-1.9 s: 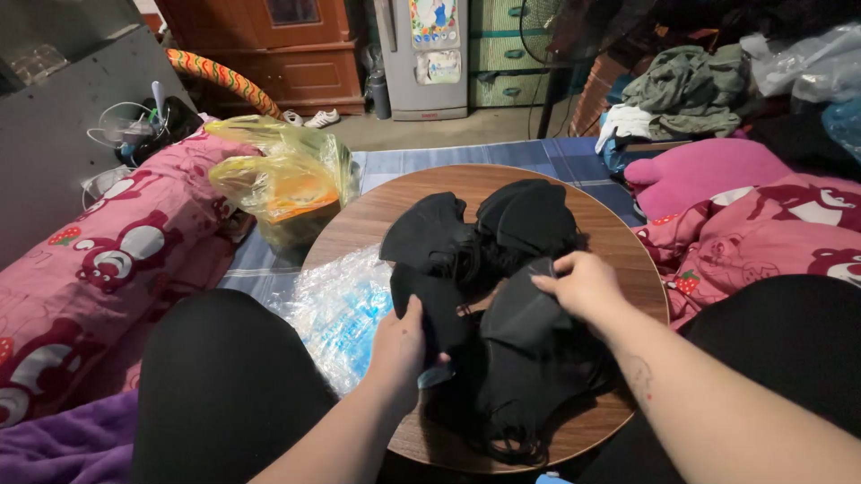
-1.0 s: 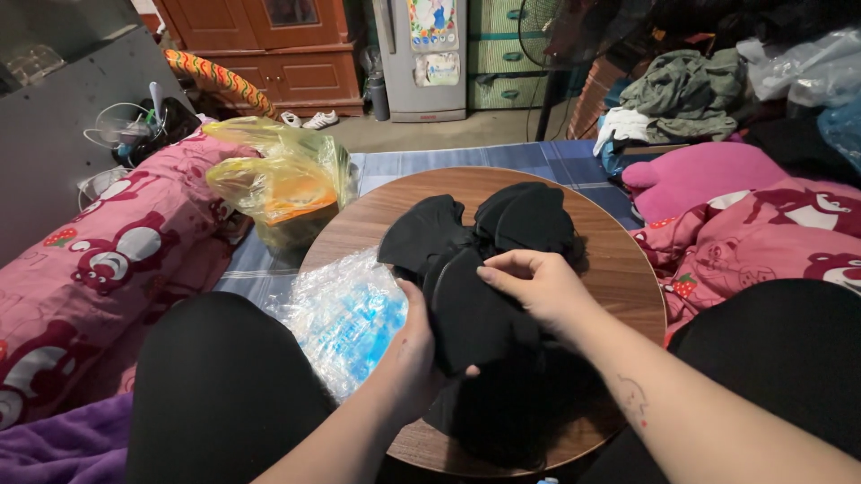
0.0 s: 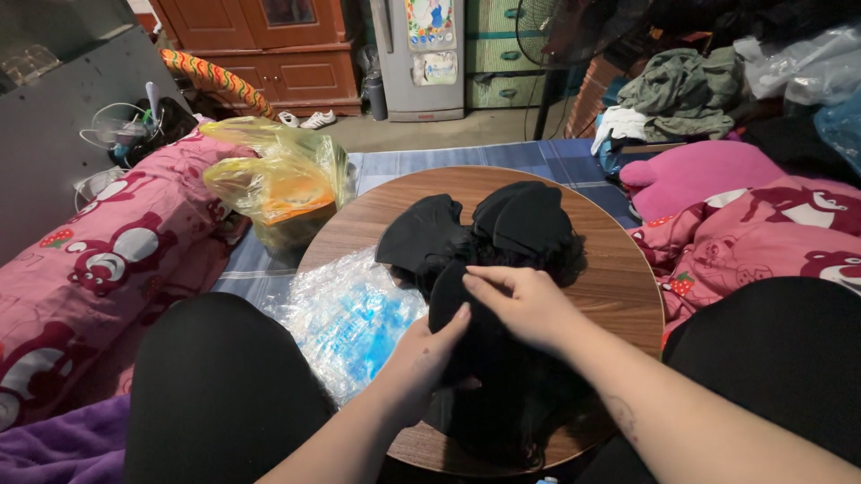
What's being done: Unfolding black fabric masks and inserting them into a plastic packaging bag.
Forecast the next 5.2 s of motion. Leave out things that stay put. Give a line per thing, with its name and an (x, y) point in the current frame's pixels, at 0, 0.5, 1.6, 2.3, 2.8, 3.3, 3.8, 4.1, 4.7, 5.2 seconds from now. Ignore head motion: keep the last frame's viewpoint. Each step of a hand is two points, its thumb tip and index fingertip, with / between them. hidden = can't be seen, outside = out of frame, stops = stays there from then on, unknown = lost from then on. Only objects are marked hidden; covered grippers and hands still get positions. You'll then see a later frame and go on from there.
stack of black fabric masks: (465, 323) (467, 331) (418, 297) (439, 305) (442, 316) (461, 323) (466, 323) (464, 326) (459, 300) (410, 290)
black fabric mask: hidden hidden (518, 318) (506, 258) (469, 311) (471, 315) hidden hidden hidden hidden
left hand: (470, 304)/(478, 319) (465, 308)/(476, 342) (396, 280)/(421, 303) (425, 280)/(457, 297) (409, 275)/(474, 291) (455, 290)/(485, 315) (466, 301)/(477, 320) (462, 302)/(474, 328) (448, 289)/(459, 323) (390, 273)/(412, 301)
right hand: (469, 283)/(465, 271) (458, 305)/(443, 282) (514, 314)/(558, 277) (520, 239)/(523, 228) (469, 279)/(472, 275) (465, 283)/(467, 282) (472, 284)/(467, 283) (464, 293)/(463, 256) (468, 314)/(464, 264) (499, 344)/(513, 312)

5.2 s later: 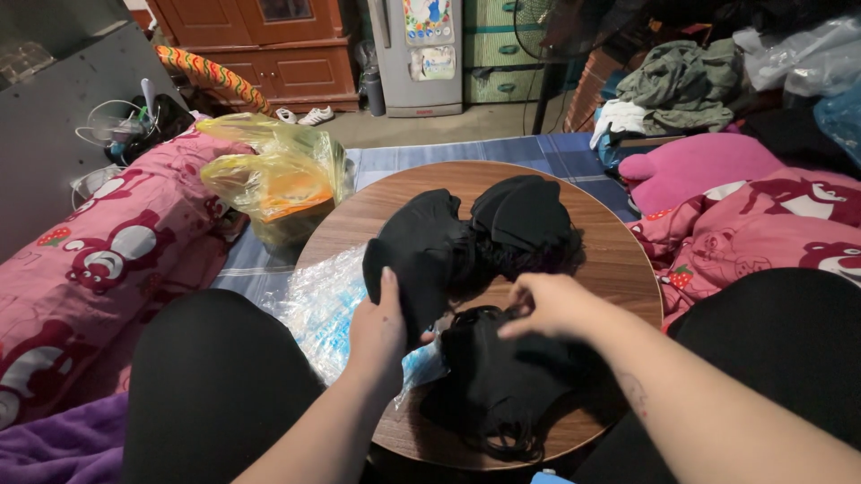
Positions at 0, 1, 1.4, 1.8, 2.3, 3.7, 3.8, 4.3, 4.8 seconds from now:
stack of black fabric masks: (409, 285) (414, 285) (423, 293) (429, 295) (428, 293) (466, 316) (465, 318) (430, 287) (410, 288)
black fabric mask: hidden (518, 339) (518, 336) (535, 279) (475, 293) hidden hidden hidden hidden
left hand: (388, 267)/(410, 296) (395, 271)/(414, 303) (407, 271)/(422, 305) (412, 280)/(435, 303) (432, 277)/(461, 310) (467, 300)/(477, 320) (466, 297)/(474, 323) (420, 280)/(437, 292) (397, 283)/(413, 298)
right hand: (498, 338)/(512, 306) (505, 311)/(537, 291) (524, 311)/(540, 292) (544, 256)/(529, 243) (485, 262)/(483, 246) (468, 282)/(461, 264) (466, 292)/(460, 262) (494, 294)/(508, 277) (495, 338)/(527, 307)

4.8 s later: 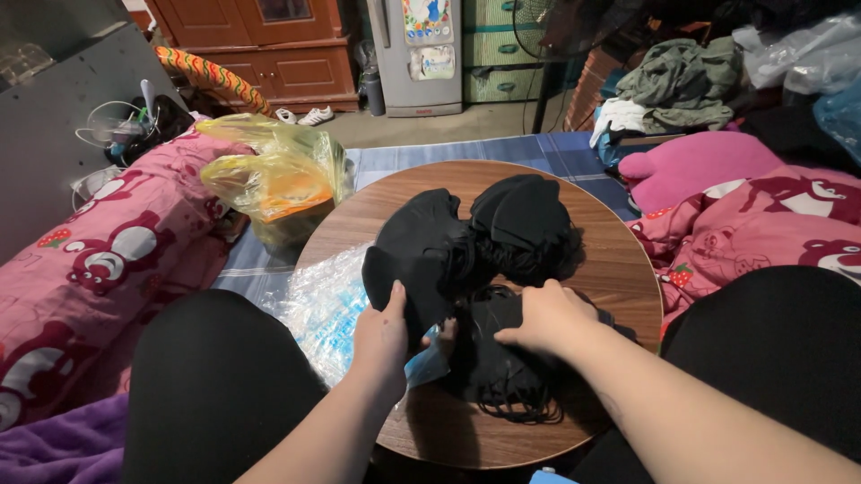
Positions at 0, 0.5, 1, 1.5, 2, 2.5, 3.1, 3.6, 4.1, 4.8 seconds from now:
stack of black fabric masks: (409, 288) (413, 287) (418, 293) (431, 299) (442, 311) (460, 317) (469, 320) (469, 330) (467, 321) (407, 287)
black fabric mask: (511, 343) (511, 343) (521, 330) (509, 251) (469, 302) (469, 309) hidden hidden hidden hidden
left hand: (396, 282)/(413, 297) (403, 284)/(422, 305) (410, 285)/(426, 300) (427, 292)/(442, 300) (411, 271)/(469, 284) (465, 289)/(477, 312) (468, 296)/(468, 319) (469, 305)/(471, 327) (456, 287)/(479, 316) (383, 264)/(407, 302)
right hand: (494, 337)/(527, 306) (486, 333)/(517, 309) (530, 288)/(539, 289) (520, 229)/(520, 242) (466, 273)/(473, 262) (459, 282)/(468, 268) (469, 269)/(465, 268) (453, 289)/(441, 256) (460, 289)/(457, 247) (495, 314)/(519, 307)

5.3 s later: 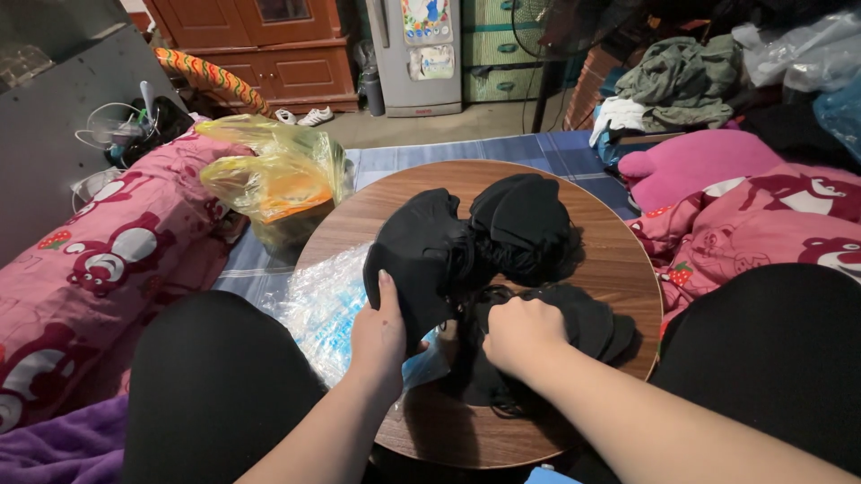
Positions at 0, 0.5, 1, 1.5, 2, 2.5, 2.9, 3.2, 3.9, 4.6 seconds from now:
stack of black fabric masks: (409, 285) (412, 286) (411, 287) (423, 293) (448, 307) (461, 311) (466, 311) (465, 314) (456, 296) (399, 282)
black fabric mask: (498, 352) (504, 332) (522, 272) (484, 280) (473, 301) (469, 306) hidden hidden hidden hidden
left hand: (385, 267)/(409, 302) (383, 271)/(411, 300) (384, 272)/(416, 298) (409, 270)/(448, 299) (417, 267)/(477, 282) (466, 287)/(473, 325) (465, 290)/(470, 317) (466, 299)/(473, 317) (453, 282)/(463, 320) (376, 267)/(395, 302)
right hand: (497, 330)/(510, 339) (521, 316)/(517, 297) (544, 279)/(540, 261) (491, 251)/(500, 235) (471, 262)/(468, 258) (468, 264)/(472, 271) (467, 269)/(461, 260) (464, 273)/(460, 238) (460, 315)/(462, 252) (498, 318)/(521, 317)

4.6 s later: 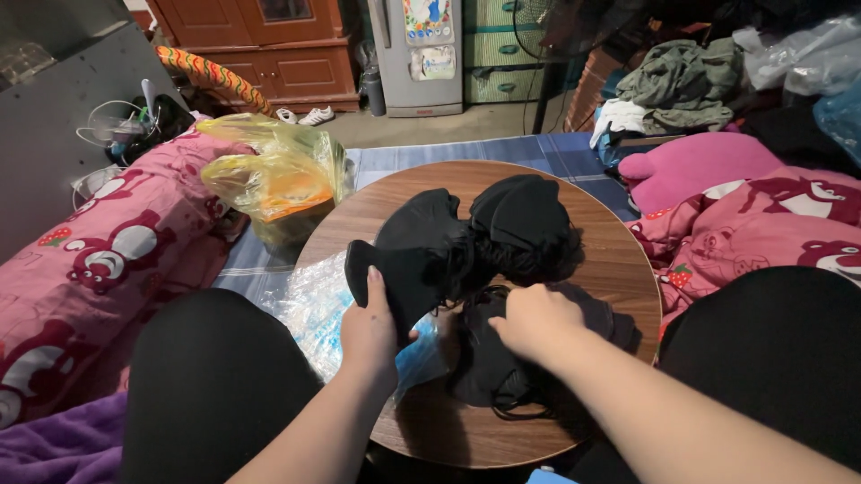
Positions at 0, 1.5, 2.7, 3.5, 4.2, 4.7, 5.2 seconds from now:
stack of black fabric masks: (398, 282) (402, 285) (444, 329) (452, 310) (463, 314) (444, 289) (407, 280)
black fabric mask: (495, 358) (486, 348) (457, 278) (456, 299) hidden hidden hidden
left hand: (375, 267)/(394, 302) (380, 271)/(408, 301) (394, 263)/(463, 303) (450, 276)/(472, 300) (464, 294)/(469, 324) (431, 274)/(453, 297) (394, 268)/(410, 299)
right hand: (497, 318)/(520, 318) (487, 359)/(490, 332) (491, 255)/(476, 247) (476, 272)/(461, 259) (468, 271)/(462, 248) (481, 302)/(474, 274) (489, 322)/(519, 317)

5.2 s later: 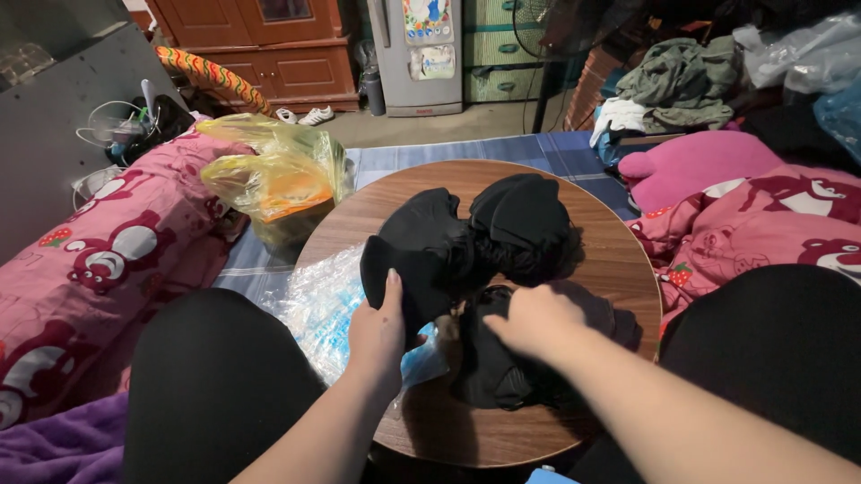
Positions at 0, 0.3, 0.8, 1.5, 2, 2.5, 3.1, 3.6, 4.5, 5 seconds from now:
stack of black fabric masks: (408, 280) (410, 278) (411, 280) (417, 283) (443, 310) (457, 309) (460, 312) (461, 323) (412, 280) (417, 282)
black fabric mask: (495, 360) (495, 360) (496, 352) (472, 270) (463, 300) (465, 306) hidden hidden hidden hidden
left hand: (394, 267)/(410, 299) (400, 267)/(413, 300) (402, 270)/(414, 304) (436, 272)/(430, 315) (395, 271)/(475, 294) (447, 271)/(481, 313) (460, 296)/(466, 316) (468, 307)/(454, 336) (397, 265)/(413, 302) (410, 265)/(420, 304)
right hand: (489, 321)/(519, 316) (467, 342)/(510, 330) (489, 319)/(510, 329) (501, 234)/(503, 226) (465, 272)/(465, 259) (465, 275)/(465, 260) (470, 271)/(462, 258) (454, 290)/(444, 273) (501, 331)/(530, 322) (505, 339)/(523, 336)

